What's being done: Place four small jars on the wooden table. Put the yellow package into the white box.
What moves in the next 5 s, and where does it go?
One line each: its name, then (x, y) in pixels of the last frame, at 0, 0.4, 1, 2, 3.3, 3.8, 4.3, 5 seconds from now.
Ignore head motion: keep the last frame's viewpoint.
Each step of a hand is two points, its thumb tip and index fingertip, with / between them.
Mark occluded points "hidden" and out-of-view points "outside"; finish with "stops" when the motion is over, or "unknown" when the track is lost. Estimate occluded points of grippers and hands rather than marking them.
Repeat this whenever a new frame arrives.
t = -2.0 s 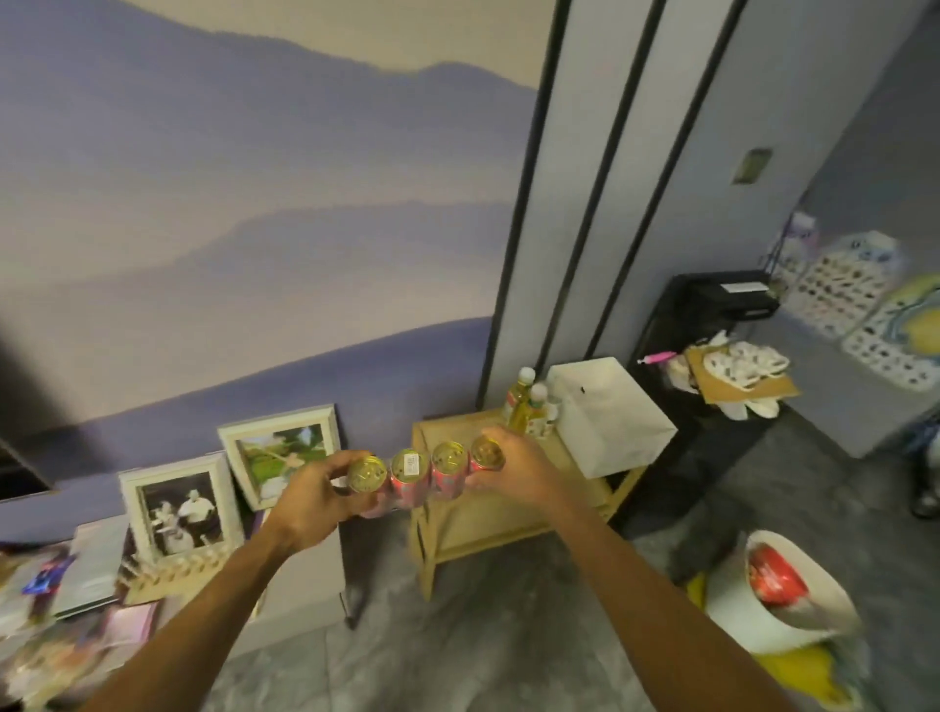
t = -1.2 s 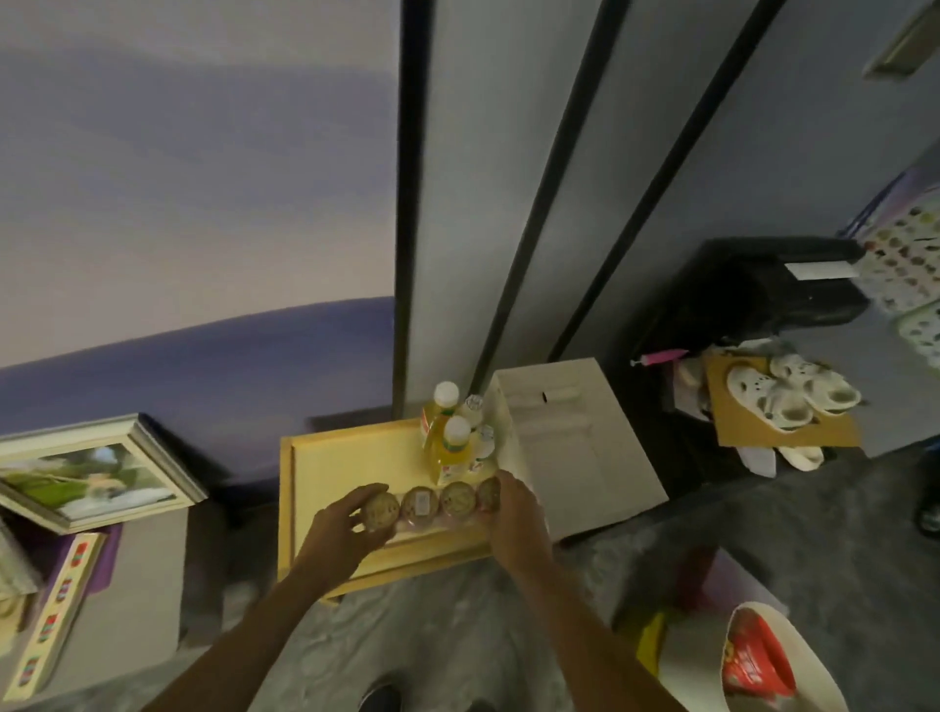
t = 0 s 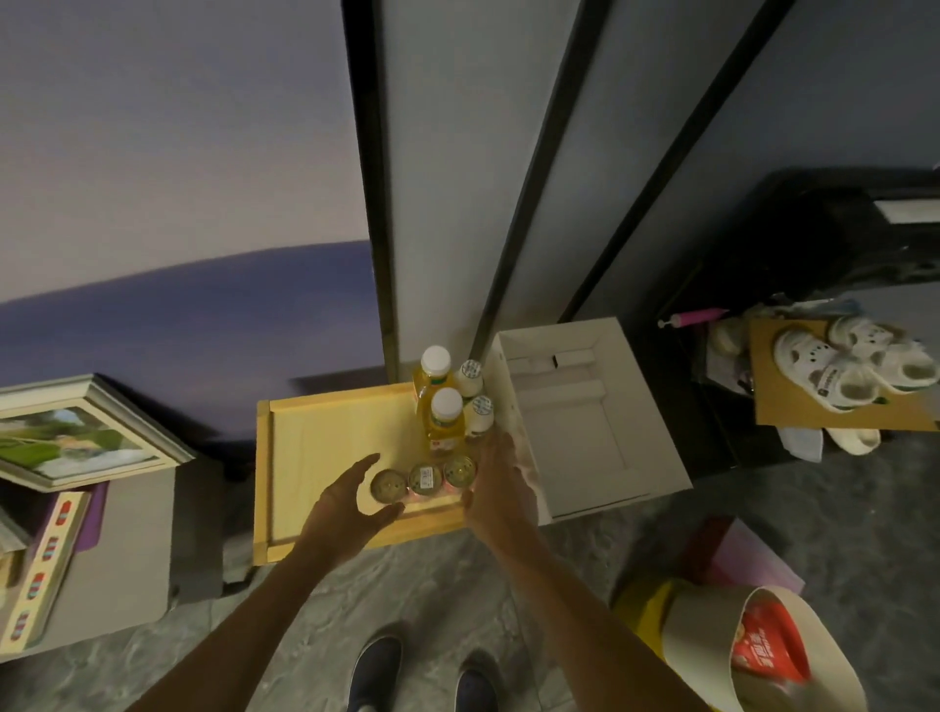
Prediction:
yellow and clear snack pouch: (429, 501) (269, 455) hidden hidden outside hidden hidden (349, 692)
left hand: (406, 508)/(378, 454) (249, 520)/(196, 457) unknown
right hand: (469, 485)/(493, 425) (416, 460)/(463, 389) unknown

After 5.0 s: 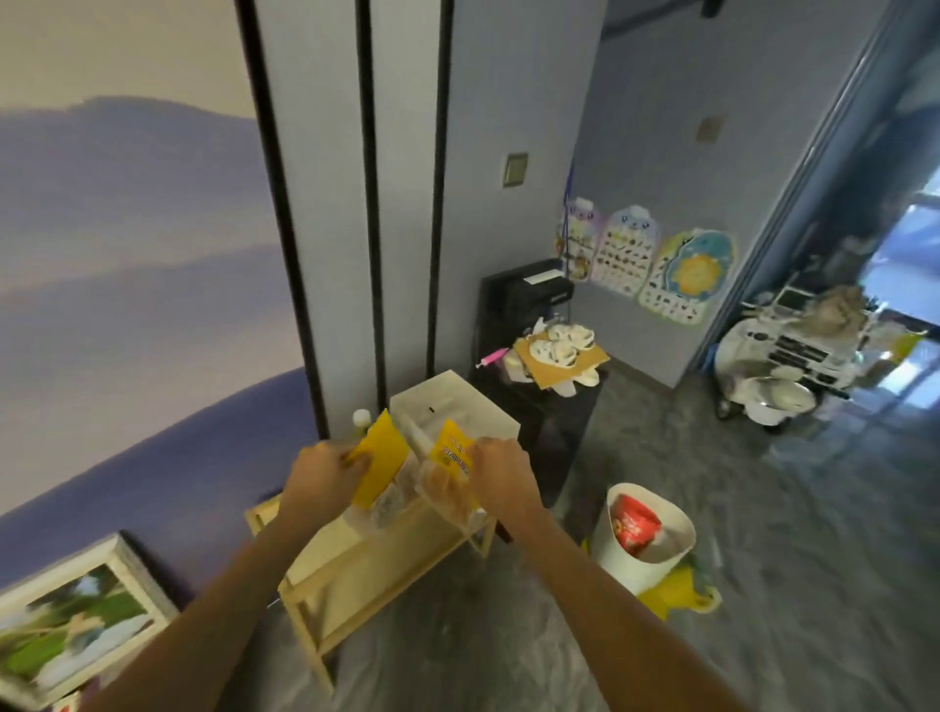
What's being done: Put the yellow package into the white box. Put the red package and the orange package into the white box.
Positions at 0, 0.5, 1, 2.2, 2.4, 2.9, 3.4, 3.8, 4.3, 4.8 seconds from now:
yellow and clear snack pouch: (380, 467) (428, 386) (433, 398) hidden hidden hidden hidden hidden hidden hidden
yellow and clear snack pouch: (448, 467) (468, 391) (453, 390) hidden hidden hidden hidden hidden hidden hidden
left hand: (363, 455)/(349, 480) (417, 378)/(417, 392) (429, 389)/(434, 399) (289, 383)/(212, 388) (175, 498)/(54, 528) unknown
right hand: (477, 463)/(476, 466) (481, 375)/(485, 386) (456, 372)/(463, 385) (313, 366)/(286, 331) (216, 449)/(163, 400) outside unknown

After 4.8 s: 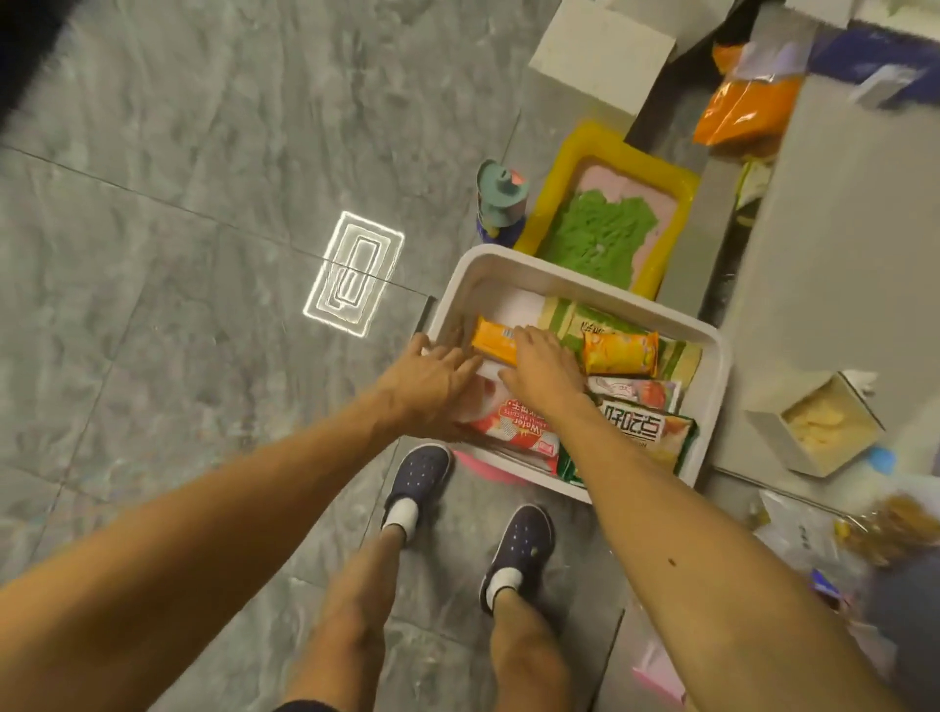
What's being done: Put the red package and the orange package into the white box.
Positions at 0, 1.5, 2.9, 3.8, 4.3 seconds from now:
long red and white package: (511, 424) hidden hidden outside outside
small orange package: (498, 342) hidden hidden outside outside

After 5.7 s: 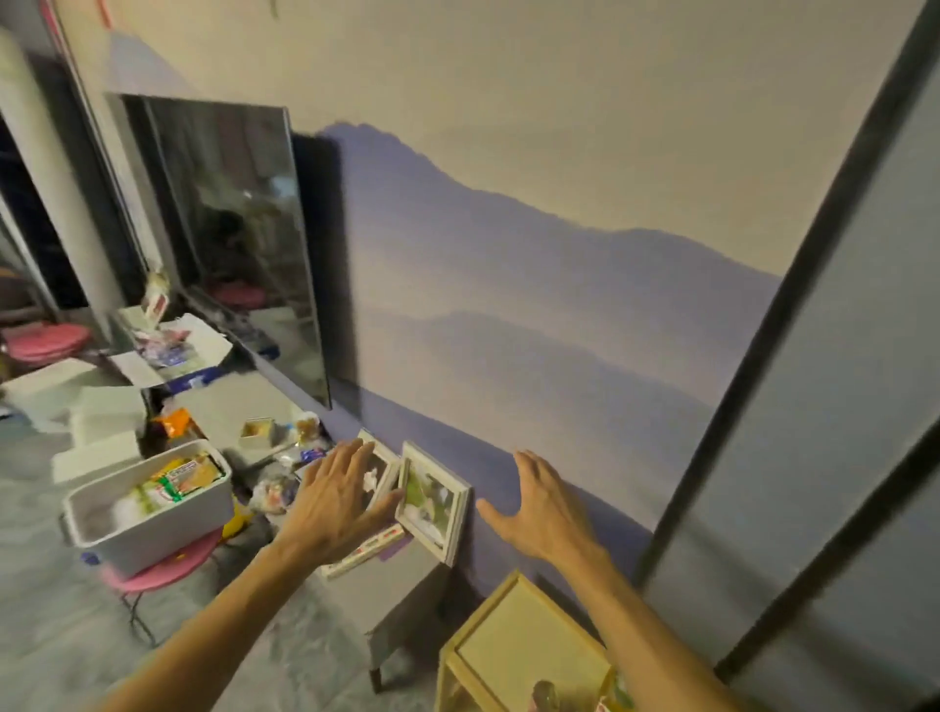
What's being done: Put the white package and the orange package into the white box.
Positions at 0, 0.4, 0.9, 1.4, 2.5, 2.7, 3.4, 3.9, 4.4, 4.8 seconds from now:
white package with red print: hidden hidden hidden hidden (168, 477) (168, 477) (108, 372) (88, 271) (225, 296) (306, 443)
yellow-orange snack packet: hidden hidden (168, 464) (168, 464) (175, 478) (177, 479) (137, 363) (143, 275) (265, 307) (335, 474)
left hand: (404, 483)/(378, 443) (159, 474)/(137, 444) (79, 462)/(50, 454) (92, 414)/(68, 427) (175, 487)/(158, 492) (177, 488)/(163, 490) (102, 397)/(93, 392) (101, 303)/(91, 290) (240, 320)/(242, 306) (313, 451)/(326, 430)
right hand: (479, 495)/(521, 443) (249, 459)/(297, 417) (136, 433)/(168, 406) (138, 411)/(165, 400) (196, 474)/(173, 470) (193, 476)/(179, 472) (140, 371)/(150, 364) (149, 289)/(165, 286) (272, 326)/(295, 325) (343, 488)/(373, 495)

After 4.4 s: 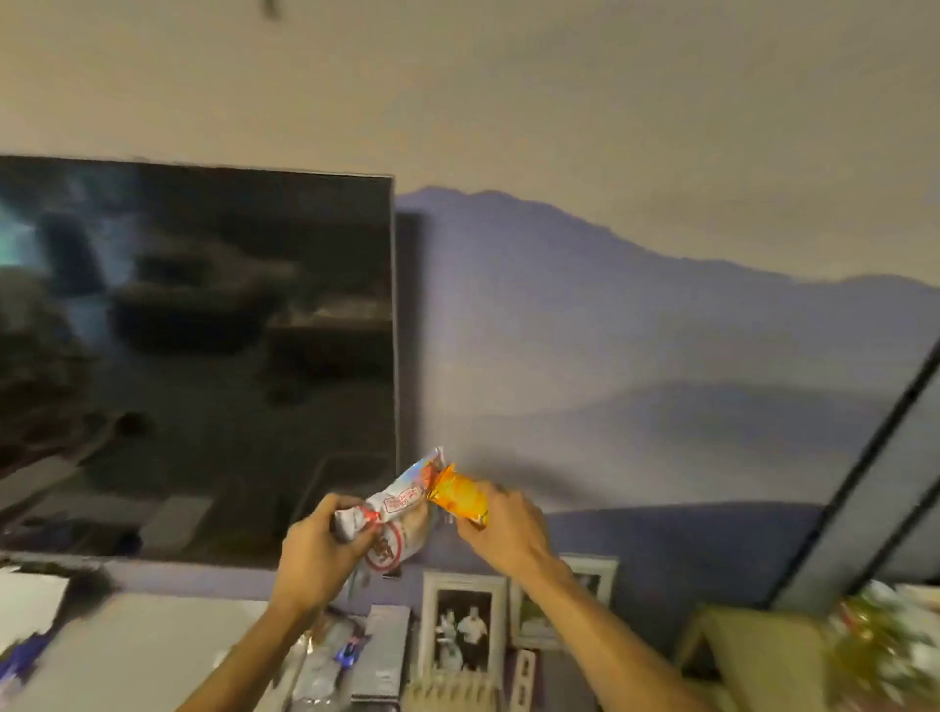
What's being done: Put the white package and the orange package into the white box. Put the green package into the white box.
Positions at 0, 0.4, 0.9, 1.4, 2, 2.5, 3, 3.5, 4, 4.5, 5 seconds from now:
white package with red print: (394, 514) (792, 634) outside outside outside outside stops
yellow-orange snack packet: (460, 495) (927, 650) outside outside outside outside outside hidden hidden hidden hidden
left hand: (382, 537)/(364, 512) (785, 645)/(764, 608) outside outside outside outside outside outside outside outside outside
right hand: (459, 517)/(472, 496) (909, 658)/(909, 639) outside outside outside outside outside outside/(919, 566) outside outside outside

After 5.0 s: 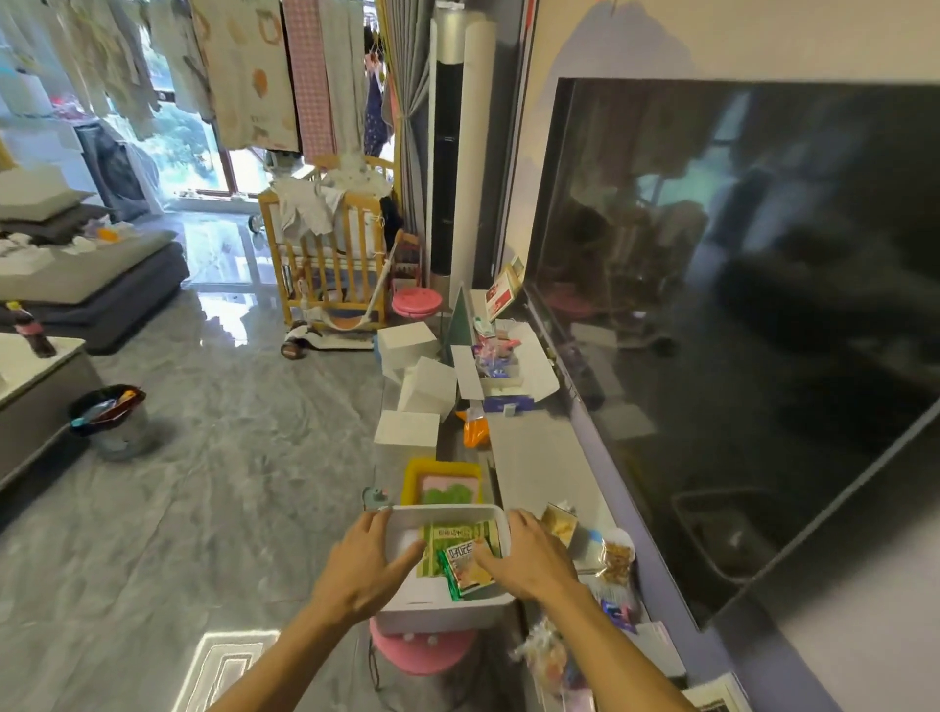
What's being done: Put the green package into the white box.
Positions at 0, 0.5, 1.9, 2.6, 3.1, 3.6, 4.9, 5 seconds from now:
large light green snack bag: (448, 539) (448, 539) (428, 441) (502, 326) (783, 608) hidden hidden hidden
dark green and white cracker pack: (468, 567) (468, 567) (478, 461) (552, 354) outside hidden hidden hidden
left hand: (426, 535)/(395, 505) (444, 476)/(425, 476) (417, 443)/(416, 438) (478, 323)/(482, 315) (732, 582)/(754, 560) unknown
right hand: (471, 544)/(499, 521) (457, 505)/(481, 495) (474, 463)/(492, 454) (555, 350)/(587, 367) outside unknown

